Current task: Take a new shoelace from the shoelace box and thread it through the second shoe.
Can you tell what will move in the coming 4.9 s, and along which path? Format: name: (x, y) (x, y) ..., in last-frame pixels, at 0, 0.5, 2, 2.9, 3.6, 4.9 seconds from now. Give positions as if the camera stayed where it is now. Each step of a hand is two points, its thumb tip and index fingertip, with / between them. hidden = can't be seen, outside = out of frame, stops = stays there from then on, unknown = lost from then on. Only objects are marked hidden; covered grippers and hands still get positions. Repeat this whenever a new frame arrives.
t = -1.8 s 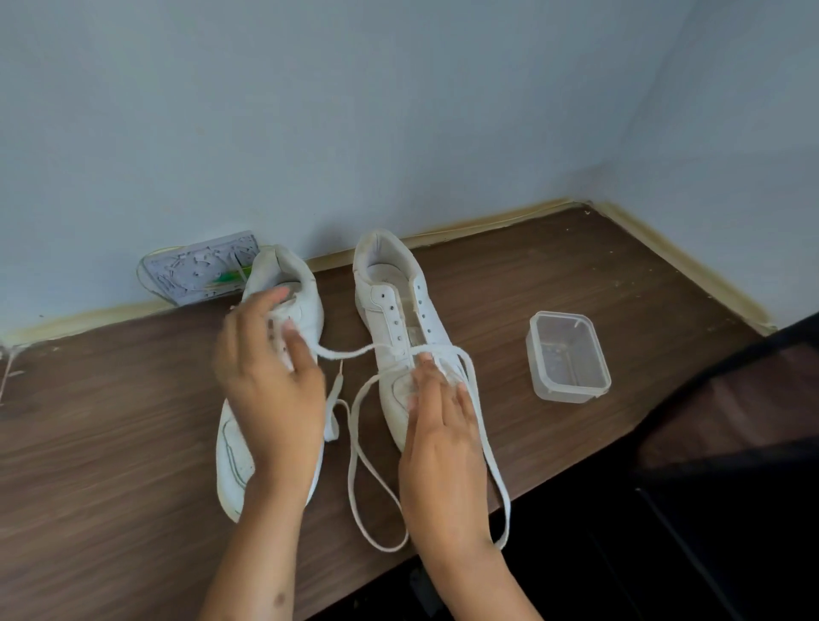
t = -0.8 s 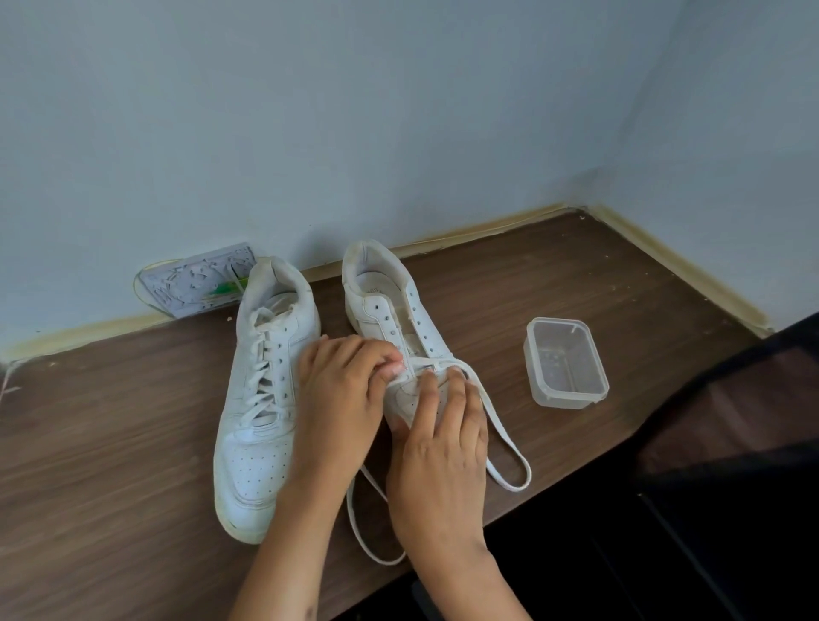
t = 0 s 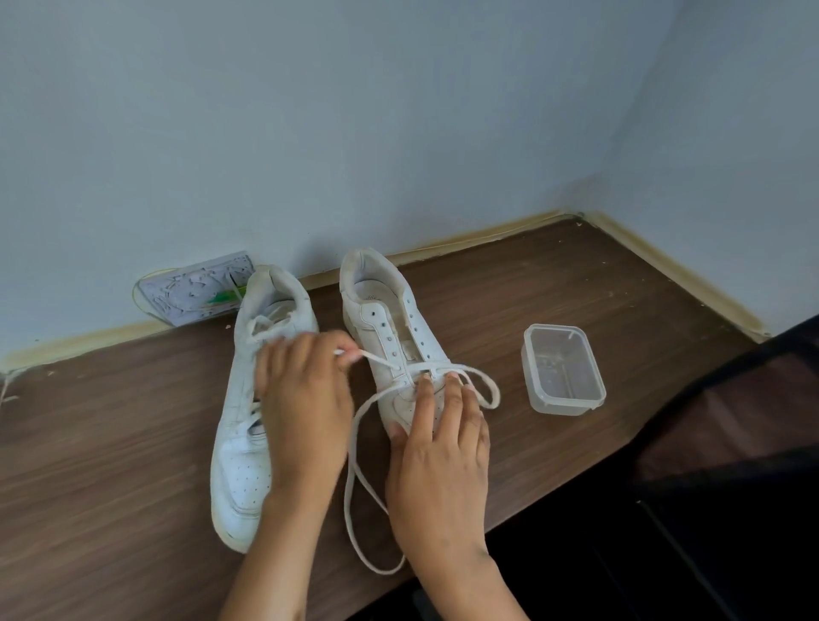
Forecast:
white flat shoelace: (381, 362) (408, 369) (374, 402) (394, 366) (386, 351) (390, 343)
left hand: (340, 353)/(348, 349) (392, 369)/(393, 361) (377, 411)/(378, 385) (350, 364)/(346, 309) (287, 334)/(298, 328) (333, 328)/(336, 326)
right hand: (408, 427)/(437, 386) (410, 429)/(437, 386) (389, 416)/(428, 377) (496, 347)/(479, 359) (486, 354)/(479, 341) (479, 357)/(464, 348)

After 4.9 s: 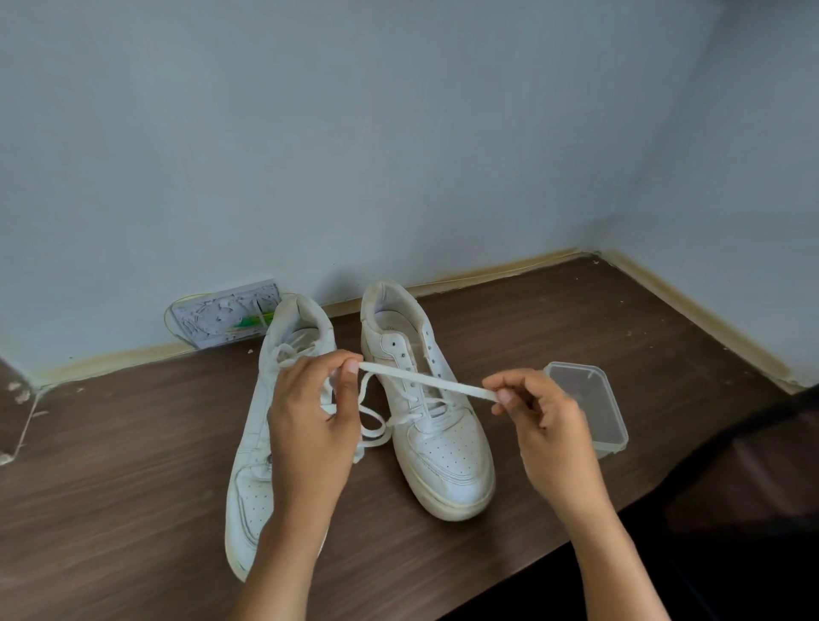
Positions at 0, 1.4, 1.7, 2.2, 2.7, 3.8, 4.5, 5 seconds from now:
white flat shoelace: (412, 376) (415, 398) (411, 403) (405, 402) (402, 401) (400, 405) (405, 411) (404, 417)
left hand: (358, 360)/(360, 357) (417, 393)/(416, 391) (413, 414)/(413, 402) (403, 412)/(400, 410) (407, 409)/(398, 406) (404, 415)/(404, 408) (398, 400)/(409, 411) (405, 409)/(412, 415)
right hand: (499, 394)/(485, 385) (431, 425)/(449, 389) (419, 436)/(445, 403) (409, 423)/(431, 392) (418, 417)/(432, 396) (415, 388)/(439, 393) (445, 383)/(441, 390) (435, 388)/(440, 394)

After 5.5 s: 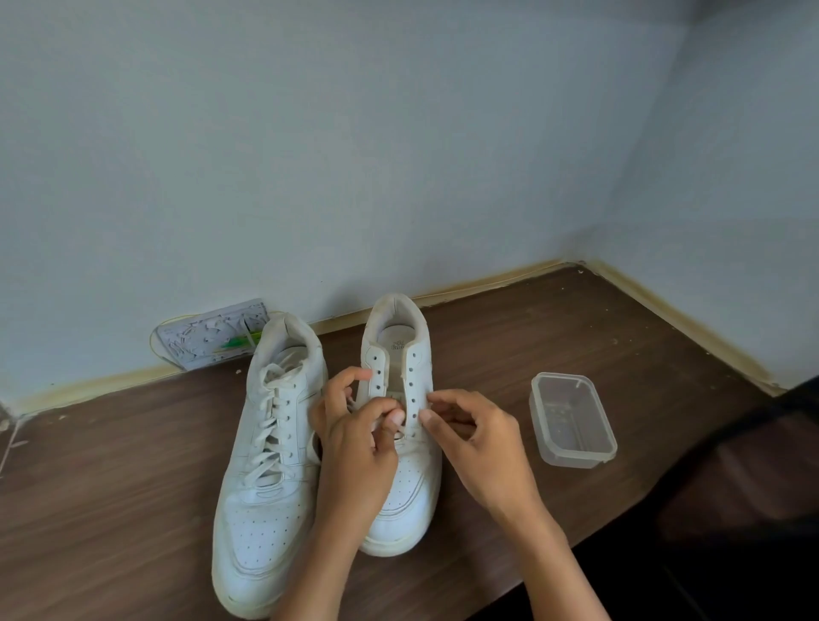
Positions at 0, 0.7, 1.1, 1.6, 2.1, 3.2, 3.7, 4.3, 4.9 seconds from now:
white flat shoelace: (394, 428) (397, 422) (393, 424) (405, 417) (435, 398) (389, 413) (442, 405) (445, 412) (469, 410)
left hand: (397, 414)/(407, 419) (394, 415)/(407, 415) (391, 411)/(401, 411) (402, 410)/(410, 408) (430, 451)/(393, 386) (427, 478)/(415, 435) (425, 479)/(393, 415) (436, 472)/(373, 398) (427, 465)/(360, 387)
right hand: (424, 412)/(427, 392) (424, 414)/(422, 395) (420, 414)/(418, 393) (413, 412)/(414, 398) (510, 371)/(509, 371) (443, 400)/(435, 397) (420, 402)/(425, 376) (454, 383)/(468, 366) (515, 376)/(514, 373)

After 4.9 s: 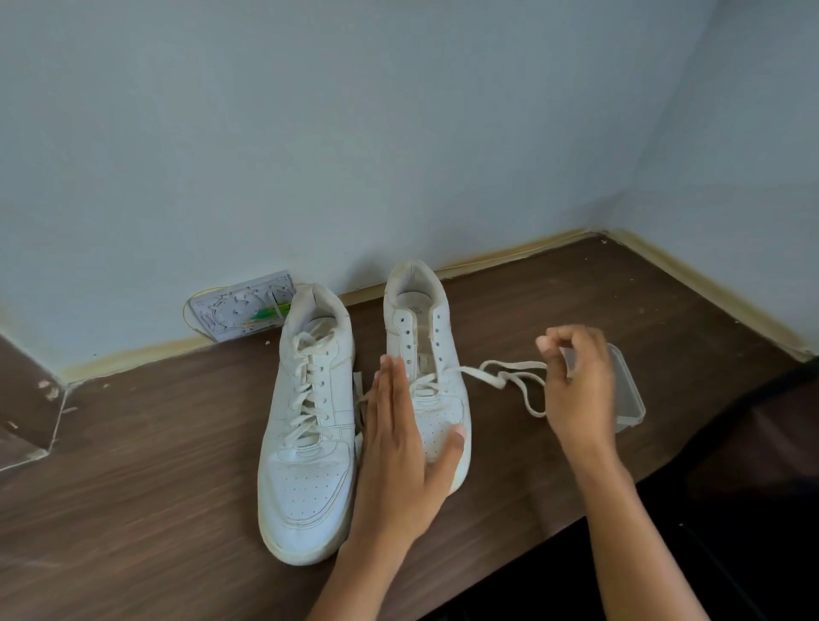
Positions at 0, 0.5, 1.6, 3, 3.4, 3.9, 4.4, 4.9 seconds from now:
white flat shoelace: (496, 376) (435, 381) (422, 395) (438, 360) (470, 370) (431, 363) (450, 375) (444, 383)
left hand: (460, 426)/(391, 353) (390, 393)/(399, 384) (410, 360)/(413, 335) (366, 368)/(380, 354) (450, 385)/(452, 360) (365, 363)/(373, 355) (445, 379)/(444, 353) (406, 371)/(411, 362)
right hand: (543, 342)/(541, 339) (457, 368)/(457, 380) (430, 397)/(409, 381) (494, 371)/(492, 361) (460, 375)/(459, 362) (476, 368)/(467, 358) (456, 369)/(466, 325) (469, 357)/(464, 342)

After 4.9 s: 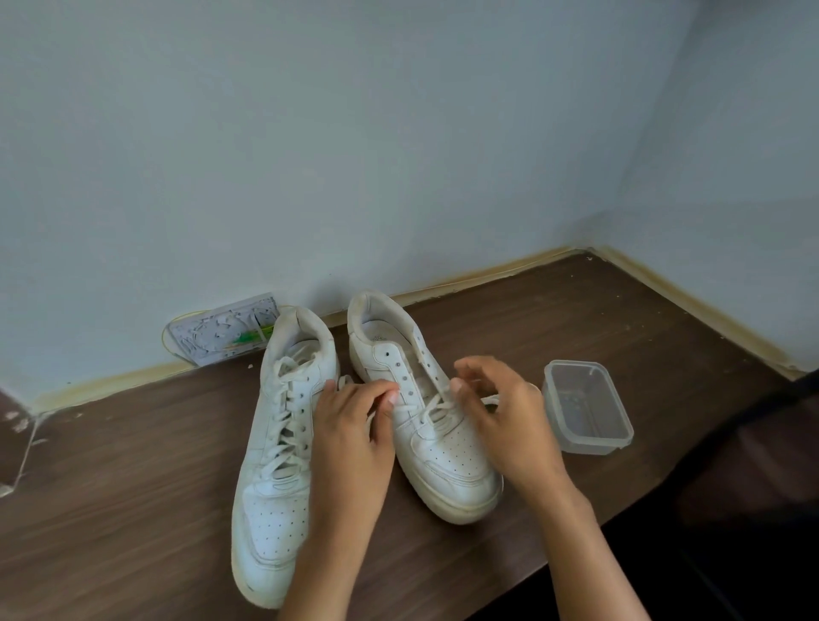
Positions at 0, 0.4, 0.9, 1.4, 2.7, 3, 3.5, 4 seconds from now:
white sneaker, partly laced: (424, 401) (416, 409) (417, 410) (418, 407) (410, 407) stops
white flat shoelace: (429, 408) (415, 412) (418, 415) (432, 409) (466, 384) (479, 397) (494, 379) (439, 401)
left hand: (390, 397)/(395, 386) (396, 394)/(398, 390) (398, 414)/(409, 406) (412, 409)/(419, 402) (456, 493)/(453, 431) (456, 494)/(459, 449) stops
right hand: (454, 381)/(449, 365) (443, 391)/(437, 395) (439, 391)/(436, 393) (434, 399)/(433, 393) (527, 367)/(526, 365) (490, 373)/(500, 354) (570, 357)/(575, 359) (447, 391)/(447, 391)

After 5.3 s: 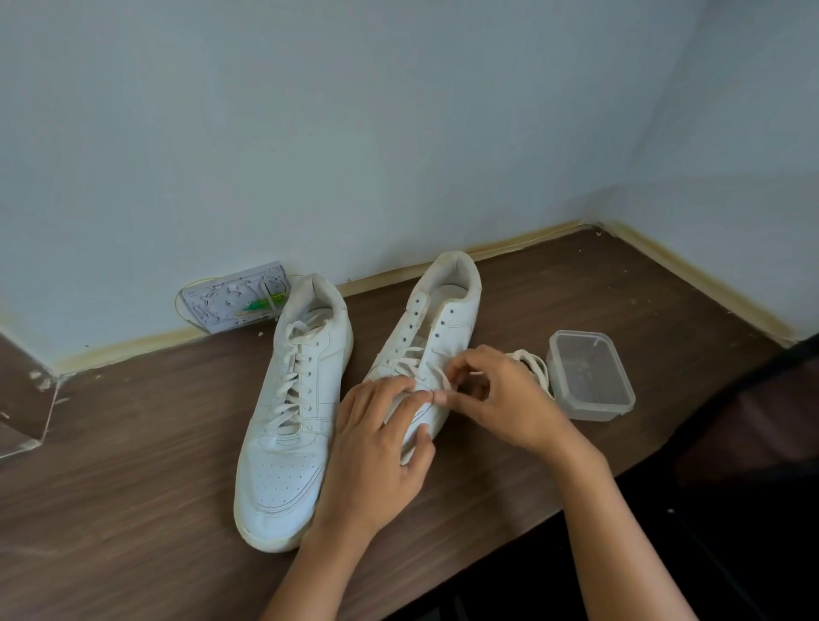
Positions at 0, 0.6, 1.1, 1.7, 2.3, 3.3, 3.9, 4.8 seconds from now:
white sneaker, partly laced: (420, 353) (423, 354) (423, 354) (423, 354) (423, 354) (434, 364) stops
white flat shoelace: (442, 378) (453, 368) (452, 380) (463, 359) (438, 362) (475, 378) (450, 365) (440, 370)
left hand: (423, 426)/(425, 398) (475, 408)/(478, 402) (404, 360)/(419, 367) (387, 353)/(398, 367) (402, 369)/(412, 349) (402, 383)/(393, 350) (433, 387)/(419, 341) (432, 381)/(425, 354)
right hand: (433, 395)/(442, 384) (456, 385)/(439, 353) (474, 344)/(471, 319) (539, 328)/(537, 318) (449, 364)/(444, 356) (463, 347)/(465, 332) (462, 354)/(454, 344) (432, 355)/(424, 351)

